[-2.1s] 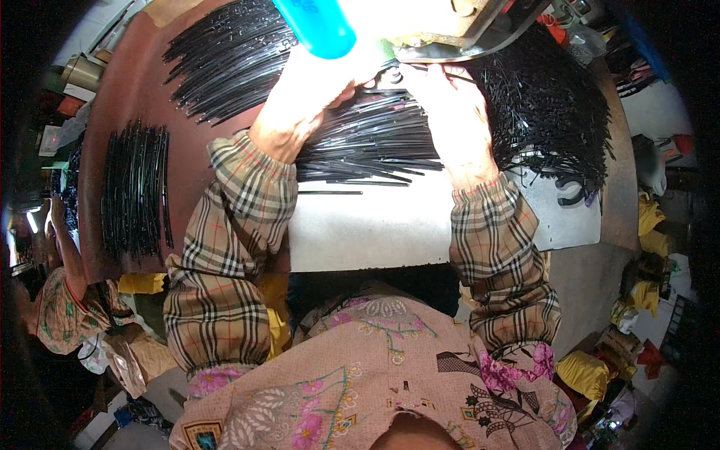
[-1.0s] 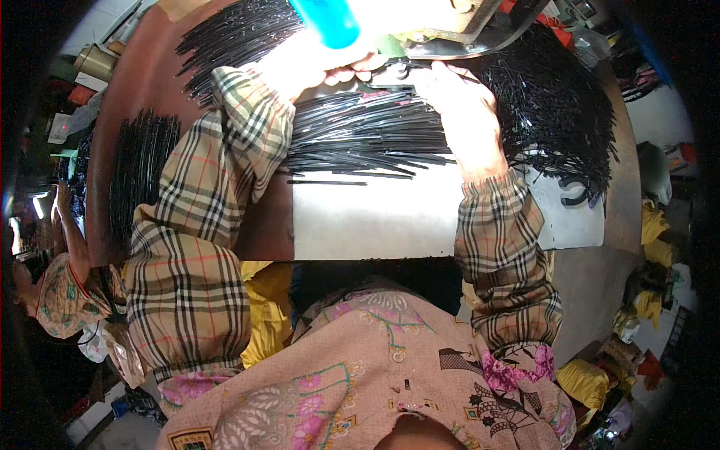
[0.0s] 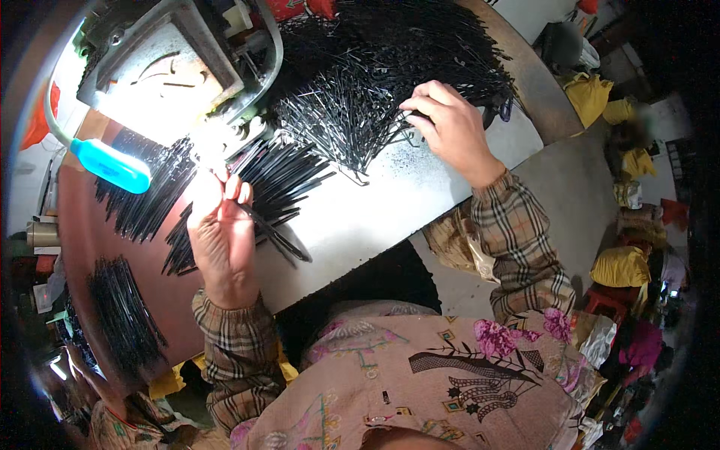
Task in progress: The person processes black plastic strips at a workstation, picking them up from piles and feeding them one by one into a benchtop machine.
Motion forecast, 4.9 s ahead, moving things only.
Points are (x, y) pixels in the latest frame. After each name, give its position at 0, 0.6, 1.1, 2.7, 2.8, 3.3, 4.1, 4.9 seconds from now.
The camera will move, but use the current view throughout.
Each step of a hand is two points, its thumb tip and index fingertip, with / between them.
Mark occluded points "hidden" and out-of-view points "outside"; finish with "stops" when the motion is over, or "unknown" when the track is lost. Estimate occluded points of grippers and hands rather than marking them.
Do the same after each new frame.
black plastic strip: (273, 234) (271, 234) (265, 232) (265, 243) (259, 241) (252, 189) (258, 185) (261, 182)
long black plastic strip: (267, 234) (252, 243) (240, 247) (221, 194) (218, 197) (213, 217) (220, 208) (224, 203)
thin black rod with tip: (403, 126) (359, 171) (314, 222) (317, 209) (313, 212) (303, 189) (290, 201) (295, 198)
left hand: (208, 180)/(211, 170) (244, 171)/(243, 155) (247, 164)/(248, 149) (240, 156)/(251, 146) (241, 158)/(252, 148) (259, 210)/(265, 217) (262, 195)/(269, 196) (266, 190)/(269, 182)
right hand: (412, 114)/(411, 107) (267, 160)/(264, 155) (260, 152)/(251, 149) (266, 133)/(252, 130) (267, 134)/(251, 133) (268, 131)/(262, 136) (276, 133)/(263, 139) (274, 122)/(261, 130)

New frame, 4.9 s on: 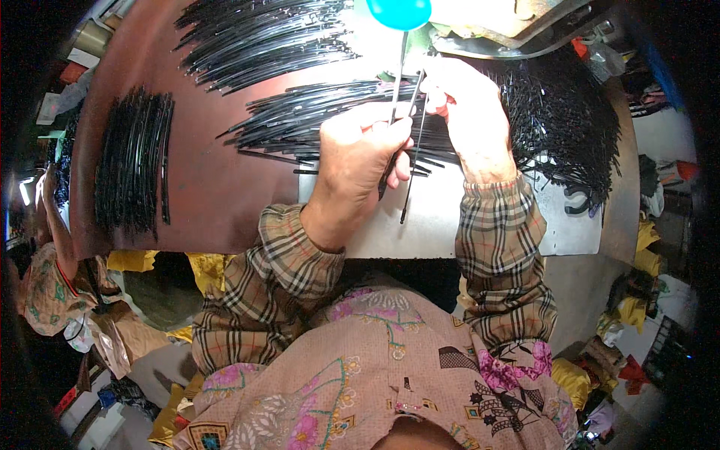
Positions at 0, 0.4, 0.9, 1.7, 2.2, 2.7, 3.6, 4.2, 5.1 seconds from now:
black plastic strip: (408, 117) (413, 116) (410, 116) (414, 116) (414, 131) (388, 128) (340, 124) (400, 123) (406, 85)
long black plastic strip: (394, 112) (395, 116) (392, 122) (395, 123) (400, 122) (303, 116) (179, 130) stops
thin black rod with tip: (416, 152) (421, 149) (426, 152) (439, 148) (434, 155) (444, 152) (463, 146) (480, 152) hidden
left hand: (412, 128)/(412, 122) (411, 128)/(417, 141) (408, 133)/(413, 141) (415, 130)/(419, 130) (415, 130)/(423, 125) (213, 133)/(197, 110) (383, 151)/(394, 134) (396, 126)/(397, 123) (409, 86)/(410, 87)
right hand: (450, 78)/(429, 74) (445, 75)/(426, 70) (448, 78)/(427, 66) (446, 79)/(429, 65) (440, 89)/(421, 66) (458, 100)/(441, 93) (493, 142)/(501, 145) (515, 135)/(511, 135) (435, 115)/(434, 105)

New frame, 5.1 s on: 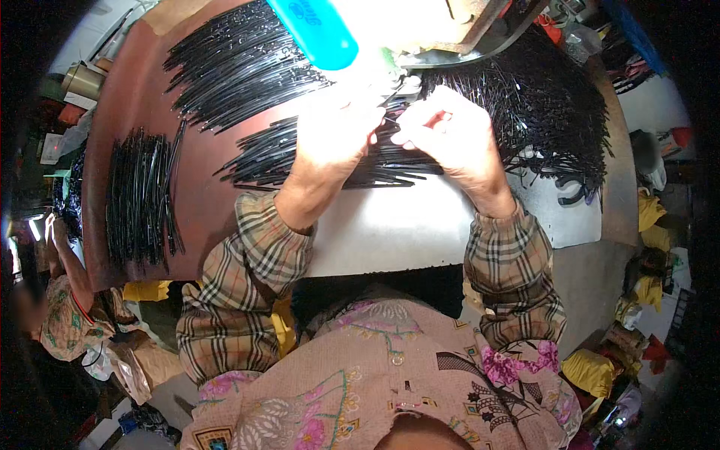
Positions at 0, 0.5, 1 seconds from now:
left hand: (381, 106)/(382, 107) (375, 111)/(370, 100) (375, 110)/(372, 96)
right hand: (409, 130)/(407, 120) (410, 113)/(412, 112) (412, 107)/(409, 100)

